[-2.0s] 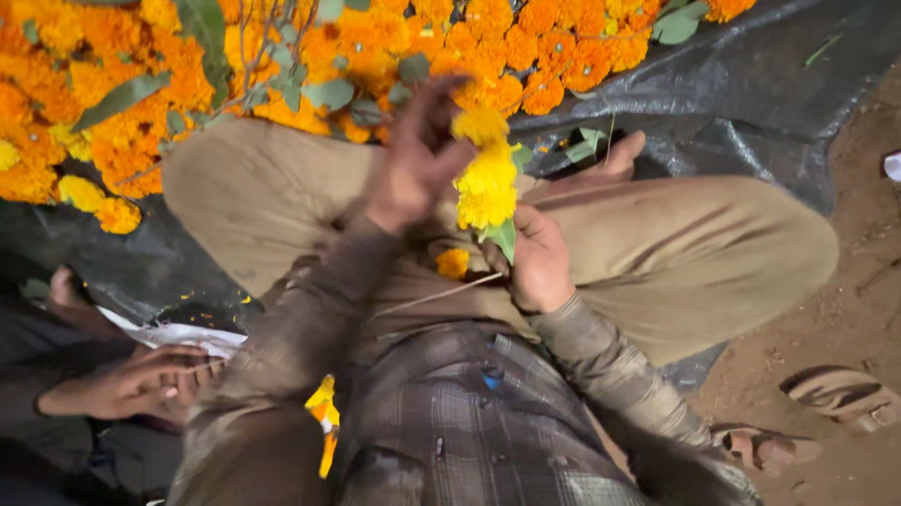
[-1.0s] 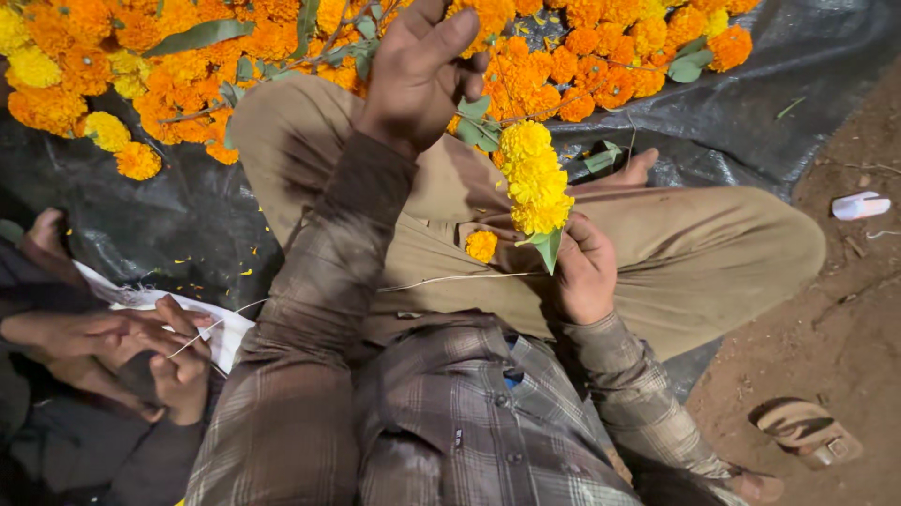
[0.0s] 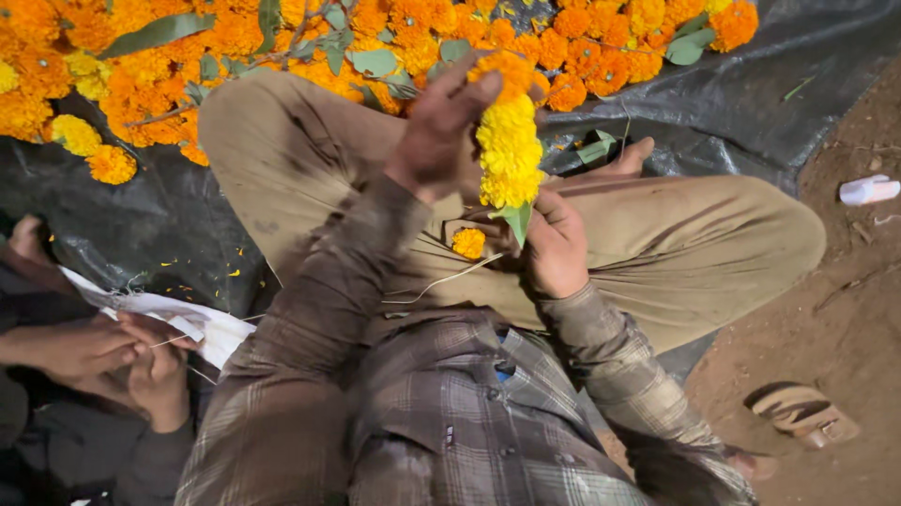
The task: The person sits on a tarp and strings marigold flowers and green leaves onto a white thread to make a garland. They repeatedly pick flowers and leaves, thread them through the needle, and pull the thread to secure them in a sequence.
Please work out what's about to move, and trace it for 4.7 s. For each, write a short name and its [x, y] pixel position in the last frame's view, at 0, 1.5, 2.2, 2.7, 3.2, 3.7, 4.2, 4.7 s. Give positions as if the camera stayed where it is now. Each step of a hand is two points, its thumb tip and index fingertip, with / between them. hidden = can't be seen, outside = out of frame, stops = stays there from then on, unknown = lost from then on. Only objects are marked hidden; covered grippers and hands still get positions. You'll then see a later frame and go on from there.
long needle with white thread: [518, 233] [424, 151] [616, 193] [620, 157] [598, 173] [582, 150] [589, 124] [592, 142]
yellow marigold bunch with leaf: [510, 171] [143, 405] [168, 356] [168, 356] hidden hidden hidden hidden
yellow marigold: [507, 121] [202, 334] [184, 313] hidden hidden hidden hidden hidden
orange marigold: [504, 77] [141, 405] [178, 372] [206, 346] [206, 346] hidden hidden hidden
left hand: [493, 91]/[519, 78] [255, 297]/[262, 259] [388, 140]/[387, 103] unknown
right hand: [532, 203]/[515, 194] [591, 127]/[597, 122] [636, 132]/[626, 137] [625, 143]/[584, 162] [603, 137]/[573, 155] [598, 99]/[580, 120] [605, 77]/[586, 103] [618, 96]/[602, 121]

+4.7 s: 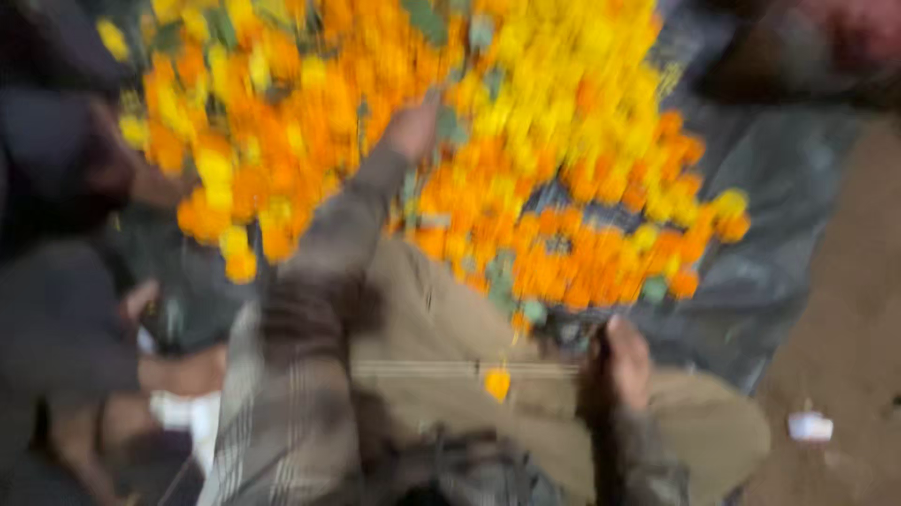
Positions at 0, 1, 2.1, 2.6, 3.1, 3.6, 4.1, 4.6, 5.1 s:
long needle with white thread: [597, 351] [596, 342] [578, 344] [602, 352] [610, 359] [674, 338] [667, 328] [613, 289] [579, 270]
round green leaf: hidden [453, 111] [456, 92] [494, 161] [541, 245] [599, 349] [515, 331] [351, 333] [335, 357]
left hand: [447, 115]/[453, 99] [435, 97]/[432, 86] [423, 120]/[435, 87] [439, 140]/[440, 131] [482, 272]/[474, 273] [587, 356]/[606, 354] [510, 337]/[514, 338] [336, 345]/[372, 338] [322, 368]/[336, 351]
right hand: [616, 322]/[604, 337] [614, 311]/[597, 322] [583, 319]/[562, 329] [599, 336]/[594, 337] [645, 331]/[642, 345] [711, 348]/[695, 348] [728, 325]/[705, 332] [639, 272]/[634, 262] [613, 263]/[600, 267]

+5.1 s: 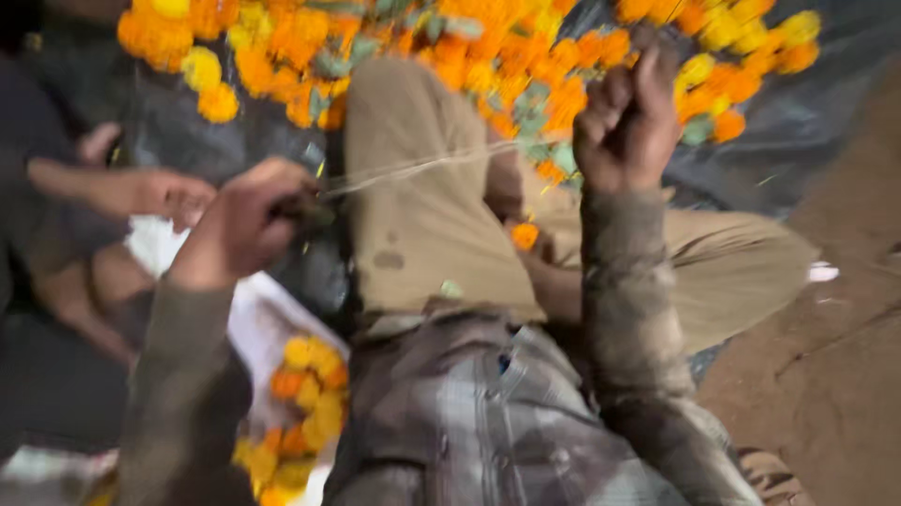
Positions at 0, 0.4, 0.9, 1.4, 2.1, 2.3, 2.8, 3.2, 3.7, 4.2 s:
long needle with white thread: [619, 84] [660, 232] [580, 222] [567, 210] [593, 215] [595, 203] [593, 183] [581, 202] [575, 207] [592, 206]
round green leaf: [303, 208] [467, 33] [595, 77] [593, 148] [599, 199] [602, 185] [598, 176] [586, 191] [573, 196] [592, 202]
yellow marigold: hidden hidden hidden hidden hidden hidden [596, 24] [589, 53] [567, 69] [595, 182]
left hand: [289, 222]/[304, 201] [487, 43]/[487, 28] [582, 78]/[576, 64] [576, 141]/[588, 135] outside outside [581, 14]/[594, 16] [567, 48]/[576, 56] [563, 76]/[566, 68] [581, 116]/[589, 95]
right hand: [669, 70]/[651, 78] [660, 209]/[647, 200] [584, 234]/[574, 228] [579, 220]/[567, 215] [599, 216]/[590, 214] [598, 212]/[591, 212] [598, 208]/[588, 206] [588, 227]/[579, 219] [581, 224]/[570, 220] [595, 205]/[586, 200]

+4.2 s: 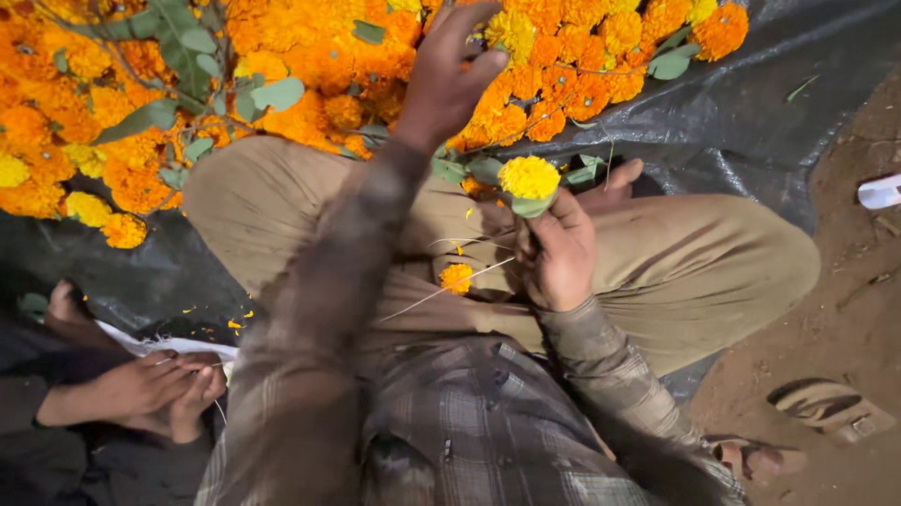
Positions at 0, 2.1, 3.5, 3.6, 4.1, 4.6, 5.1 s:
long needle with white thread: [532, 211] [534, 205] [523, 227] [526, 219] [519, 224] [516, 280] [509, 276]
round green leaf: [531, 205] [534, 200] [523, 219] [526, 212] [516, 217] [513, 270] [507, 267]
yellow marigold: [529, 177] [534, 175] [519, 200] [521, 191] [509, 195] [500, 251] [496, 247]
yellow marigold: hidden [534, 140] [513, 171] [517, 161] [502, 167] [487, 227] [482, 223]
yellow marigold: hidden hidden hidden hidden [400, 12] [385, 126] [442, 186]
left hand: [503, 72]/[507, 34] outside [487, 127]/[477, 84] [405, 27]/outside [383, 20]/outside [354, 133]/[372, 82] [429, 191]/[440, 154]
right hand: [535, 210]/[524, 203] [533, 199]/[523, 195] [526, 224]/[517, 219] [525, 219]/[516, 215] [517, 219]/[507, 209] [515, 271]/[505, 263] [509, 273]/[501, 271]

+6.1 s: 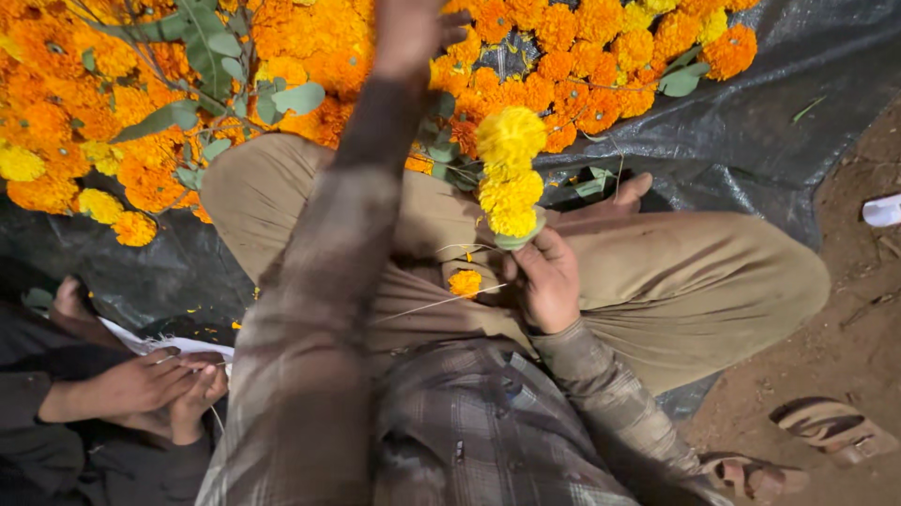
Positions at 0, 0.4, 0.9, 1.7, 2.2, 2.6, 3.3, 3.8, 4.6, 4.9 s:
long needle with white thread: [515, 246] [508, 268] [505, 299] [491, 270] [566, 250] [535, 264] [602, 278] [569, 256] [572, 254] [512, 243]
round green leaf: [517, 236] [499, 268] [495, 308] [488, 275] [453, 351] [430, 374] [390, 354] [401, 309] stops
yellow marigold: [512, 219] [494, 249] [488, 290] [481, 257] [467, 338] [437, 358] [413, 350] [414, 292] stops
yellow marigold: [510, 191] [489, 216] [483, 254] [481, 224] [496, 316] [466, 336] [441, 339] [436, 283] stops
yellow marigold: [510, 138] [472, 165] [469, 201] [481, 178] [531, 290] [498, 308] [468, 318] [461, 276] stops
orange marigold: hidden [426, 64] [414, 88] [470, 131] [553, 242] [517, 264] [500, 299] [486, 265] stops
small green leaf: hidden hidden hidden hidden hidden hidden hidden hidden [444, 75] [450, 118]
right hand: [515, 240]/[504, 235] [509, 260]/[497, 259] [515, 294]/[505, 301] [510, 276]/[499, 275] [582, 233]/[576, 230] [534, 256]/[531, 248] [627, 209]/[606, 221] [599, 208]/[575, 214] [567, 227]/[538, 217] [523, 248]/[506, 234]

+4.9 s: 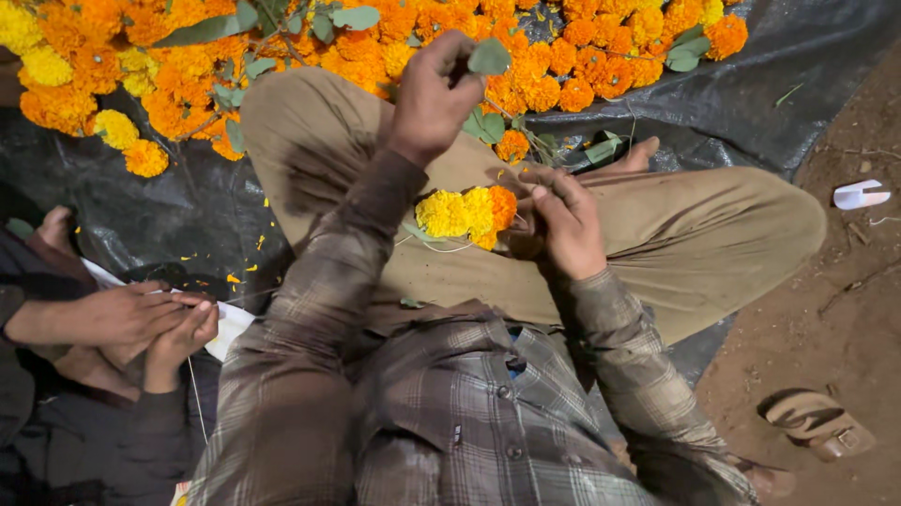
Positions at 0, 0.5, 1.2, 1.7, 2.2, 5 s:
long needle with white thread: [532, 190] [521, 183] [547, 165] [577, 167] [608, 139] [661, 203]
small green leaf: [489, 58] [485, 66] [542, 177] [558, 196] [542, 214] hidden
left hand: [482, 74]/[479, 68] [469, 86]/[469, 74] [527, 160]/[535, 158] [539, 182]/[547, 177] [536, 200]/[544, 194] [304, 211]/[300, 189]
right hand: [543, 193]/[526, 183] [526, 196]/[512, 189] [567, 152]/[555, 135] [612, 140]/[635, 115] [622, 138]/[617, 117] [683, 146]/[671, 156]

